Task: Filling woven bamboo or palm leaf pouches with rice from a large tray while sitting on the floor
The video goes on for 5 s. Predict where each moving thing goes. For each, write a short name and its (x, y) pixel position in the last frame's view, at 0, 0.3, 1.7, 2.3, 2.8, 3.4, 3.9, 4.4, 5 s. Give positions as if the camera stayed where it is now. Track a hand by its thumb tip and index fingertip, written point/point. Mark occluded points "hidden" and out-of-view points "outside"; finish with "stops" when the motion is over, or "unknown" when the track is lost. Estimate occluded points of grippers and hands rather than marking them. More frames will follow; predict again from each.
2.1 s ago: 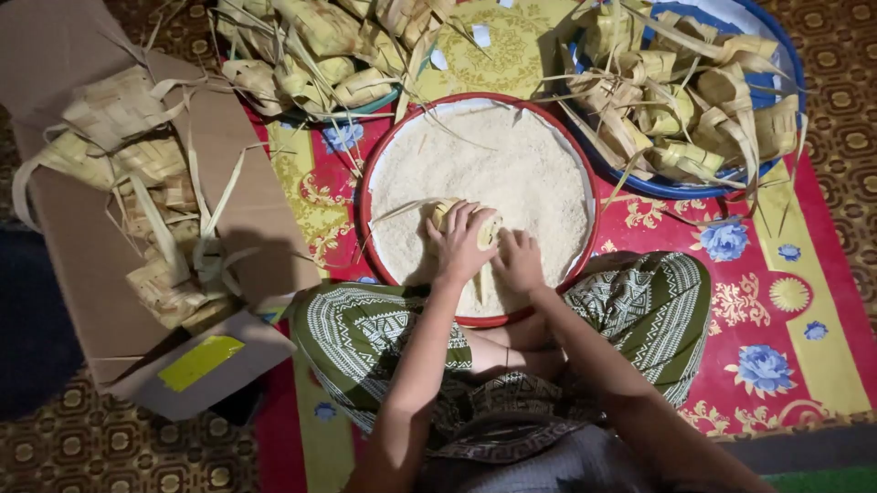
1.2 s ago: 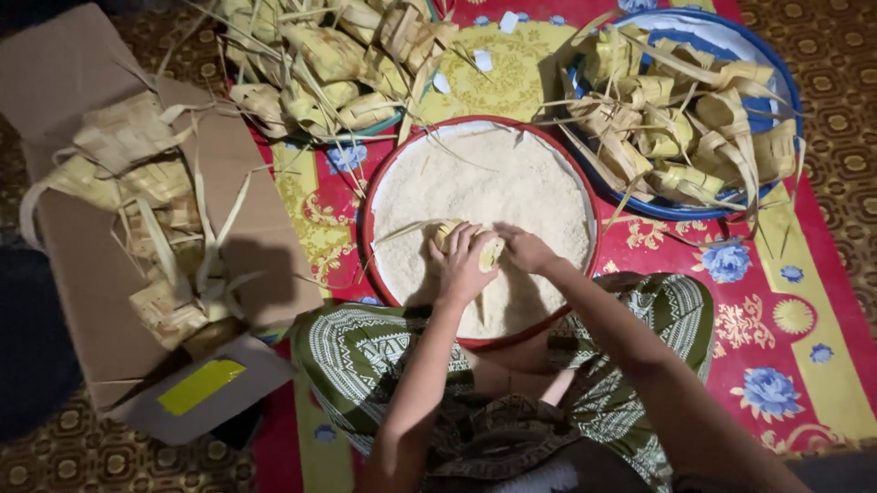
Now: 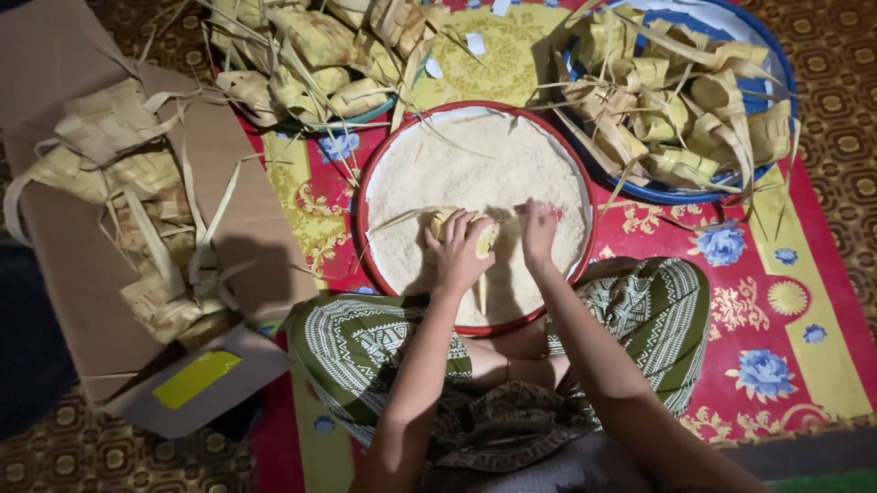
right hand: (529, 197)/(515, 207) (496, 258)/(496, 237) (510, 204)/(512, 202) (516, 205)/(508, 211) (491, 235)/(493, 232) (499, 202)/(494, 193) (519, 218)/(515, 235) (493, 214)/(493, 201) (524, 188)/(521, 210)

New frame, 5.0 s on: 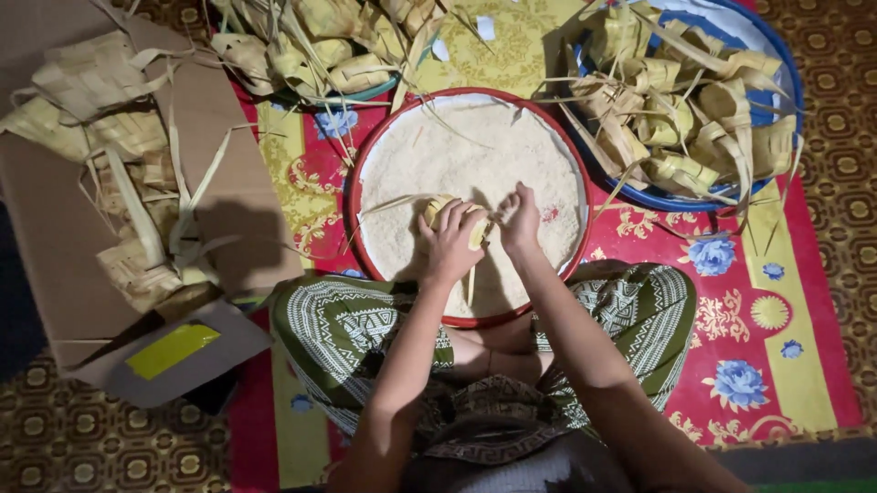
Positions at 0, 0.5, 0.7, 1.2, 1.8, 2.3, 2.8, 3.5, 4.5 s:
right hand: (521, 183)/(516, 205) (508, 258)/(526, 255) (489, 235)/(506, 236) (503, 171)/(495, 178) (528, 191)/(533, 172) (517, 212)/(513, 215) (518, 158)/(507, 176) (525, 209)/(518, 223) (510, 224)/(511, 219)

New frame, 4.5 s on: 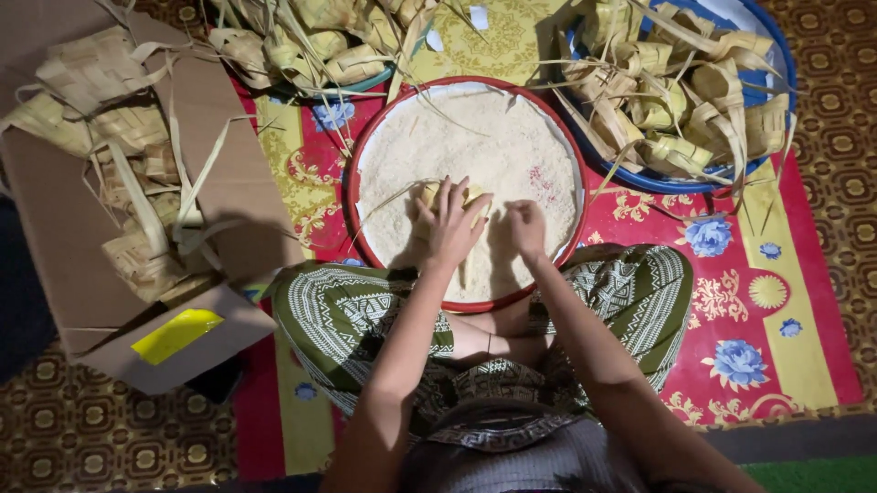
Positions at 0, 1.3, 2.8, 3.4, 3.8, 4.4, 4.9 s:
woven palm leaf pouch: (454, 205) (451, 206) (452, 214) (449, 220) stops
left hand: (482, 220)/(489, 197) (480, 229)/(486, 198) (482, 233)/(487, 201) (479, 231)/(479, 203) (481, 231)/(472, 202) (488, 231)/(478, 204) (482, 237)/(477, 210)
right hand: (507, 210)/(509, 205) (496, 209)/(506, 207) (408, 311)/(402, 315) (495, 260)/(507, 229) (505, 217)/(524, 195) (532, 178)/(520, 196) (479, 220)/(477, 206)

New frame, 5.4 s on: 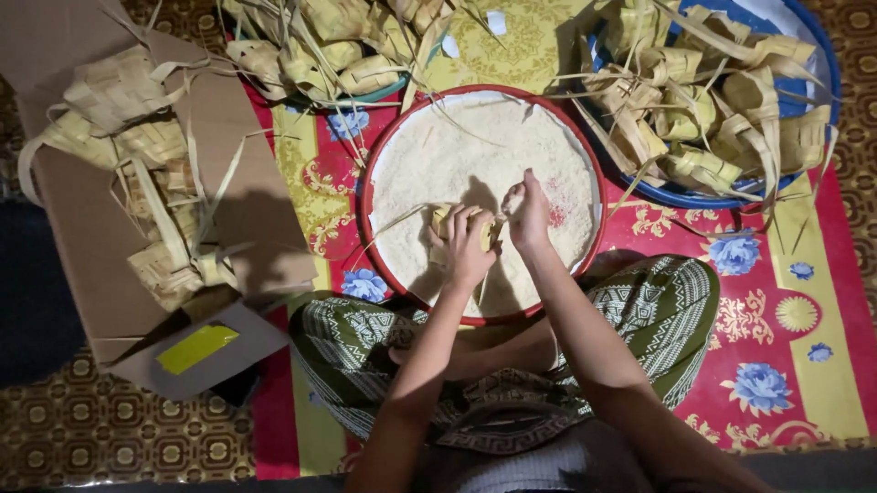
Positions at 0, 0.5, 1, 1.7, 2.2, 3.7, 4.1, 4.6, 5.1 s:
left hand: (494, 247)/(490, 218) (492, 240)/(493, 210) (493, 248)/(492, 215) (507, 259)/(499, 214) (489, 224)/(494, 211) (496, 239)/(501, 214) stops
right hand: (532, 168)/(518, 193) (502, 228)/(511, 217) (518, 177)/(510, 189) (486, 239)/(491, 235) (487, 239)/(493, 245) (516, 181)/(516, 188) (502, 224)/(504, 226) (500, 208)/(500, 190) (526, 196)/(518, 208)

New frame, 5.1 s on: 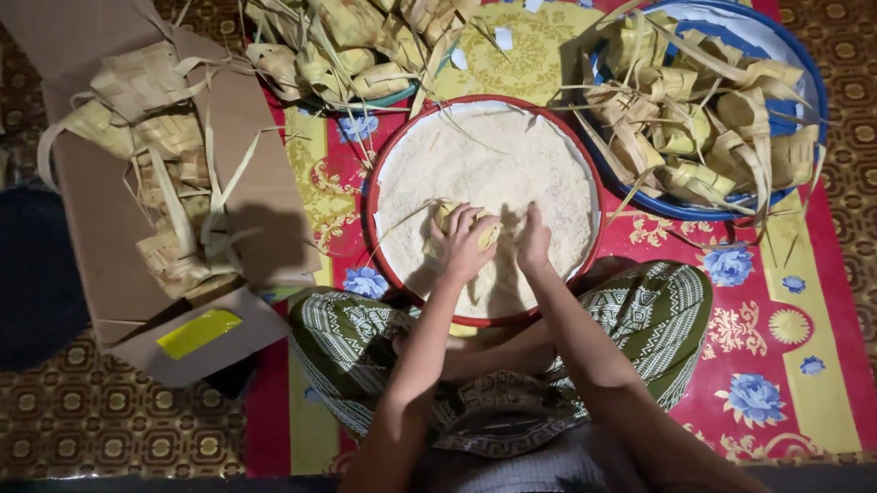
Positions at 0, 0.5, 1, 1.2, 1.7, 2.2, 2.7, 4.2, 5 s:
right hand: (529, 204)/(521, 217) (499, 217)/(493, 196) (518, 220)/(511, 229) (529, 195)/(522, 212) (486, 291)/(501, 228) (511, 208)/(515, 208) (497, 239)/(504, 217) (492, 172)/(484, 174) (475, 195)/(472, 193)

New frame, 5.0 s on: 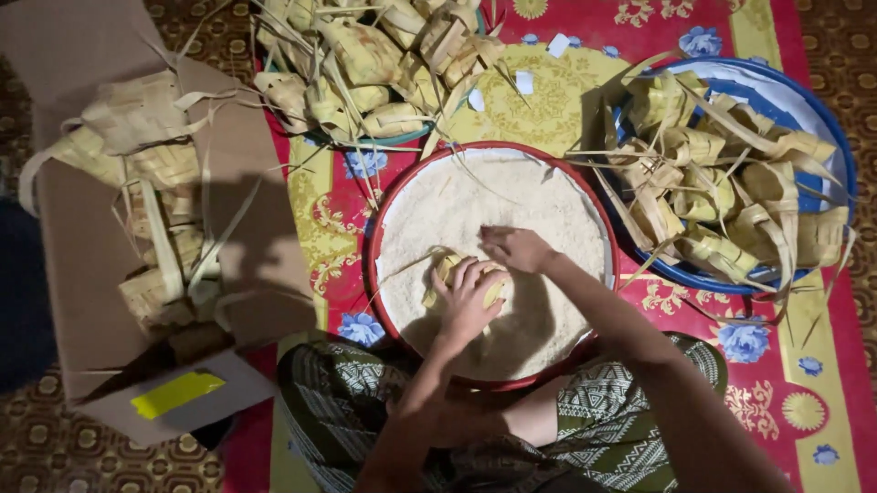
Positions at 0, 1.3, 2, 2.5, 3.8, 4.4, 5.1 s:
right hand: (483, 249)/(479, 243) (532, 259)/(534, 246) (558, 251)/(554, 253) (554, 278)/(545, 282) (507, 253)/(506, 256) (543, 249)/(531, 262) (549, 252)/(543, 251)

